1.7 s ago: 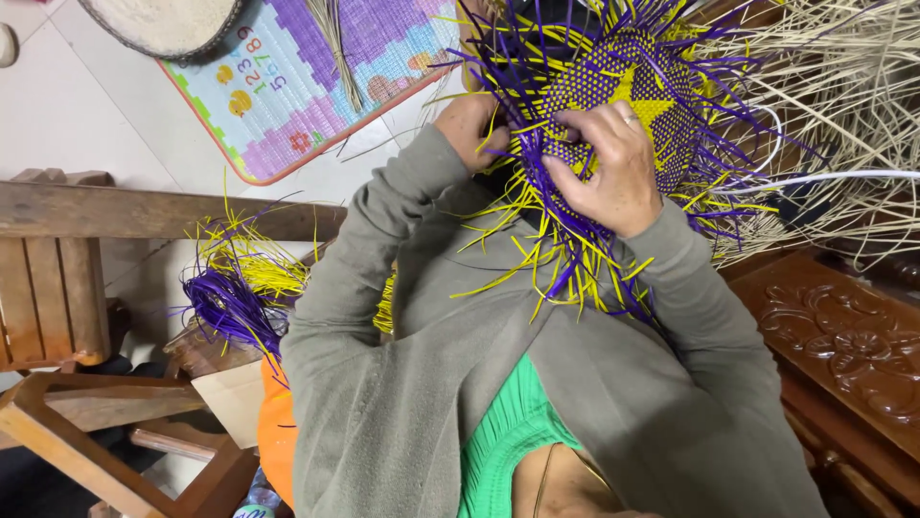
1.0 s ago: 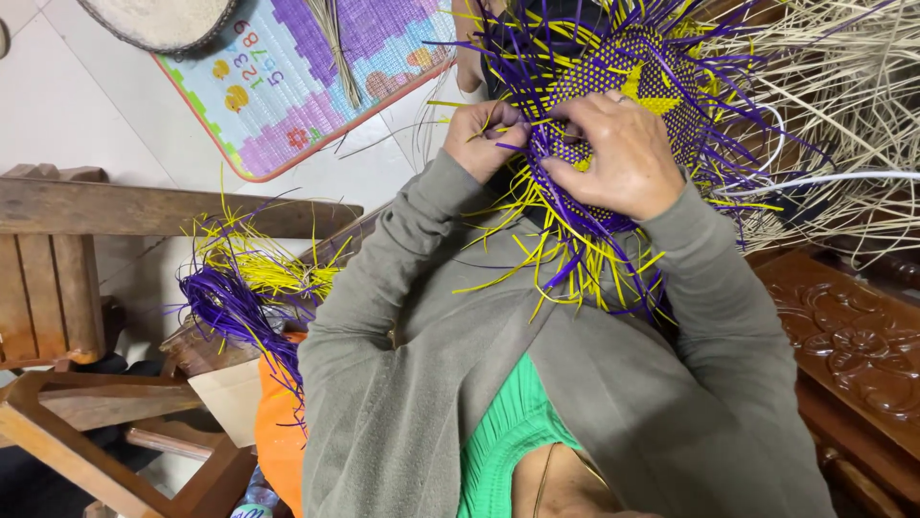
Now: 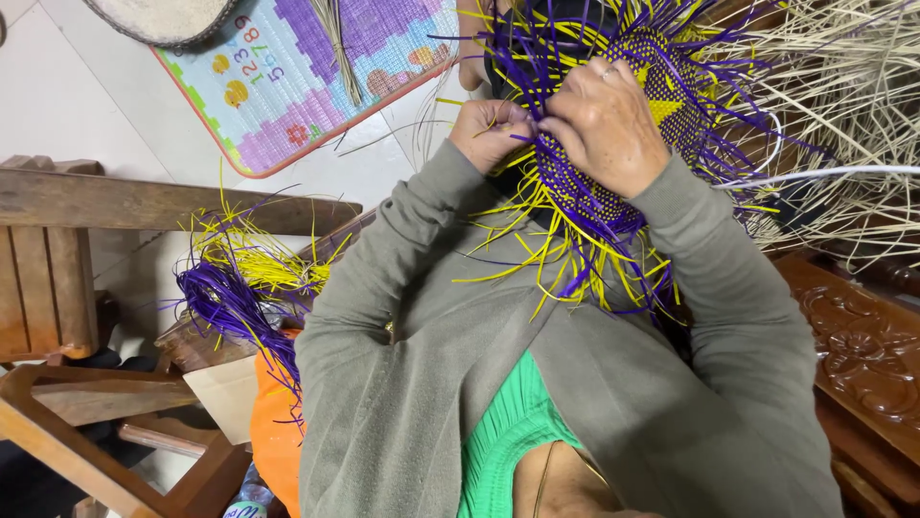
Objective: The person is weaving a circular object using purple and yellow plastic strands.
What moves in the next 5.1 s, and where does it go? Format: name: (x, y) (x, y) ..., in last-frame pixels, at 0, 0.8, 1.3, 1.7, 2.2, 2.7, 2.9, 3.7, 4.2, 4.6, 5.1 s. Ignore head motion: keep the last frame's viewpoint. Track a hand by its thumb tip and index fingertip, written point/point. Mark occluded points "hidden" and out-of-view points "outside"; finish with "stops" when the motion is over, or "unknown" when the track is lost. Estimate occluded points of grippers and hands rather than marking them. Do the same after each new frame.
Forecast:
left hand: (529, 129)/(530, 132) (539, 128)/(536, 129) (541, 127)/(536, 121) (540, 126)/(538, 132) (545, 124)/(530, 129) (545, 131)/(535, 125) (545, 131)/(536, 135) (546, 122)/(535, 138) (547, 129)/(552, 121) (548, 123)/(534, 132) (546, 123)/(536, 126)
right hand: (545, 130)/(556, 116) (546, 118)/(545, 108) (550, 118)/(560, 103) (561, 128)/(559, 117) (557, 116)/(559, 102) (554, 126)/(560, 107) (557, 120)/(564, 105) (566, 160)/(570, 134) (564, 109)/(576, 104) (550, 108)/(559, 95) (587, 81)/(591, 70)

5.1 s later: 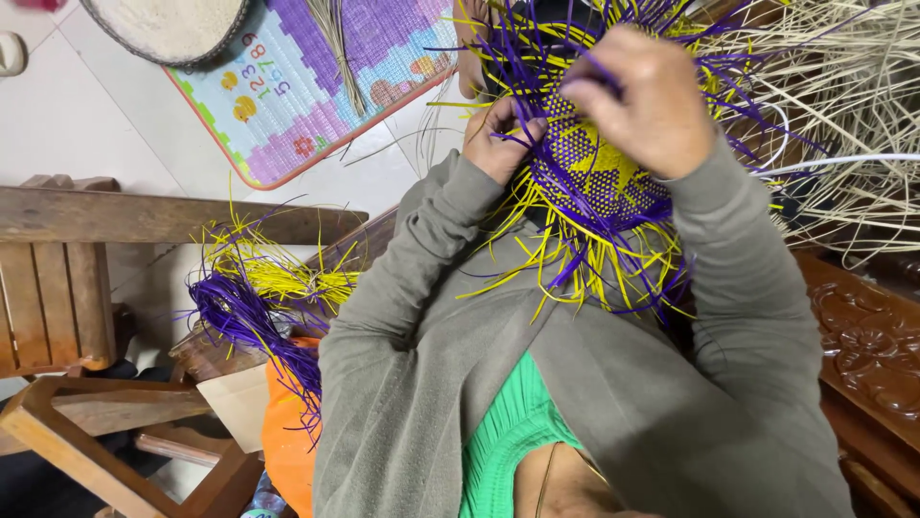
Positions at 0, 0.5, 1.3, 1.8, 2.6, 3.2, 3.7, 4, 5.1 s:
left hand: (543, 126)/(533, 129) (535, 122)/(534, 127) (542, 138)/(543, 132) (530, 150)/(526, 172) (531, 160)/(537, 173) (526, 168)/(537, 176) (531, 165)/(538, 162) (530, 151)/(543, 165) (546, 156)/(535, 141)
right hand: (580, 84)/(583, 73) (557, 150)/(571, 138) (692, 191)/(651, 199) (551, 170)/(556, 160) (556, 187)/(560, 180) (576, 169)/(581, 165) (575, 155)/(580, 152) (572, 161)/(570, 158) (565, 154)/(556, 143)

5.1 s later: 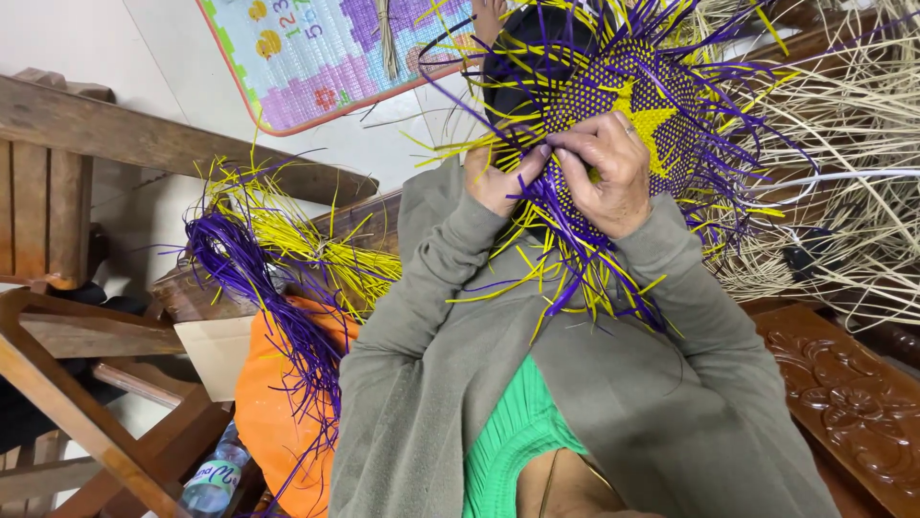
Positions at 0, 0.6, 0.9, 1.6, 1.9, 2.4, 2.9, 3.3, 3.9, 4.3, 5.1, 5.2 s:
purple and yellow woven disc with star pattern: (618, 134) (620, 133) (625, 139) (625, 143) (624, 147) (620, 159) (630, 150) (630, 137) (633, 138) stops
left hand: (544, 151)/(536, 134) (544, 152)/(543, 137) (548, 153)/(550, 139) (543, 153)/(542, 138) (545, 154)/(543, 142) (548, 164)/(539, 156) (539, 176)/(526, 157) (539, 232)/(560, 205) (564, 197)/(571, 175) (568, 204)/(597, 189) (553, 210)/(567, 191) (513, 195)/(506, 176)
right hand: (562, 152)/(556, 139) (555, 147)/(565, 134) (605, 98)/(619, 97) outside (876, 0)/(836, 28) (592, 124)/(590, 97) (576, 135)/(569, 131) (574, 171)/(577, 170) (630, 219)/(633, 219) (657, 134)/(639, 151) (645, 147)/(642, 137) (696, 93)/(695, 80)

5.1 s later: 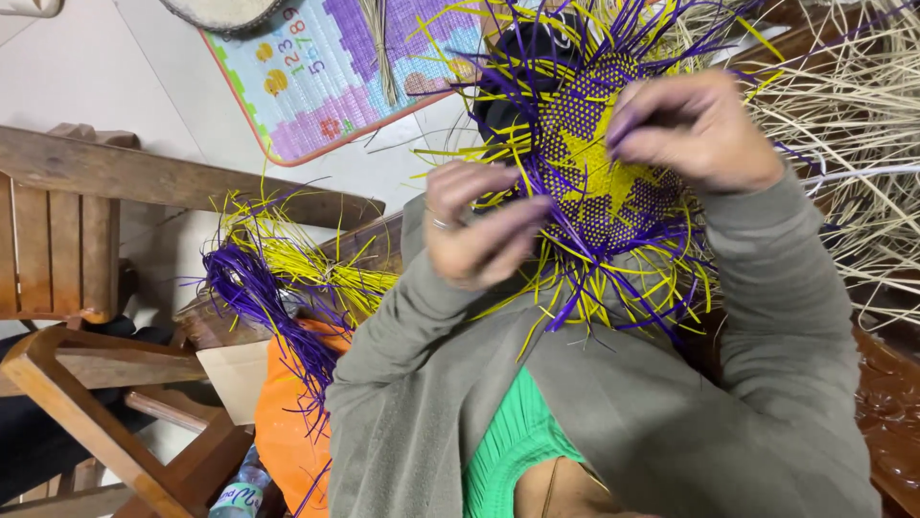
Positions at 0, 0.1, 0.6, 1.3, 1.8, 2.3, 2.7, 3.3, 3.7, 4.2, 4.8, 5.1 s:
left hand: (533, 225)/(542, 207) (495, 212)/(485, 195) (523, 162)/(507, 153) (541, 160)/(543, 144) (543, 165)/(542, 153) (546, 164)/(542, 149) (547, 163)/(540, 148) (547, 162)/(542, 149) (546, 162)/(543, 149) (549, 163)/(544, 150) (548, 166)/(545, 162) (540, 163)/(545, 155)
right hand: (623, 156)/(619, 147) (665, 102)/(663, 89) (577, 119)/(585, 107) (553, 138)/(552, 131) (547, 135)/(546, 122) (548, 132)/(550, 120) (551, 132)/(552, 117) (554, 126)/(550, 119) (549, 131)/(546, 121) (549, 131)/(549, 118) (557, 150)/(552, 134) (562, 153)/(561, 139)

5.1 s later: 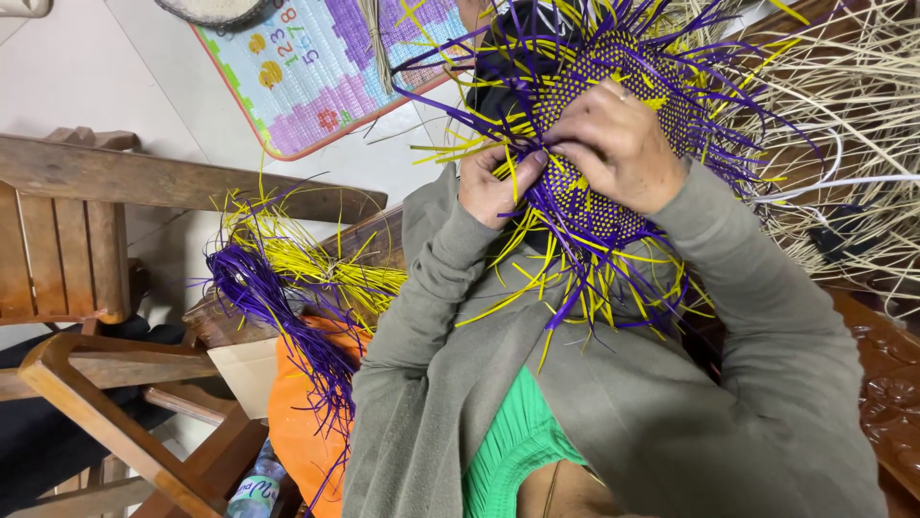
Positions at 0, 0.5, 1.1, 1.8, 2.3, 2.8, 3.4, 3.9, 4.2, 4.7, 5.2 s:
left hand: (540, 158)/(545, 150) (537, 156)/(542, 147) (533, 151)/(537, 151) (530, 149)/(535, 147) (533, 155)/(535, 144) (528, 154)/(532, 139) (530, 140)/(532, 144) (532, 146)/(537, 142) (532, 148)/(537, 143) (529, 143)/(527, 153) (534, 152)/(524, 128)
right hand: (561, 150)/(560, 136) (569, 158)/(546, 139) (568, 165)/(564, 155) (636, 309)/(629, 297) (734, 204)/(732, 200) (710, 123)/(672, 108) (554, 172)/(551, 161) (554, 120)/(556, 109) (532, 118)/(538, 103) (552, 154)/(552, 136) (559, 152)/(547, 126)

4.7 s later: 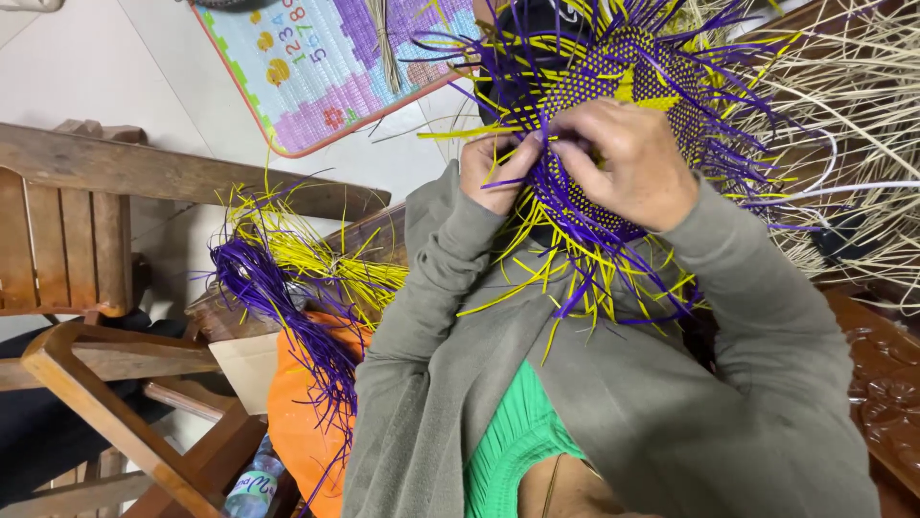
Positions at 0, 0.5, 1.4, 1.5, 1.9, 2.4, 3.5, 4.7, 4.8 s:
left hand: (536, 141)/(534, 150) (541, 148)/(531, 125) (540, 143)/(533, 130) (542, 140)/(535, 128) (537, 136)/(526, 133) (533, 134)/(516, 144) (505, 148)/(498, 125) (520, 147)/(526, 144) (522, 146)/(526, 144)
right hand: (559, 148)/(560, 130) (566, 148)/(555, 122) (558, 143)/(550, 122) (559, 144)/(551, 119) (553, 138)/(562, 126) (502, 218)/(497, 205) (557, 143)/(560, 136) (556, 166)/(535, 142) (550, 160)/(536, 145)

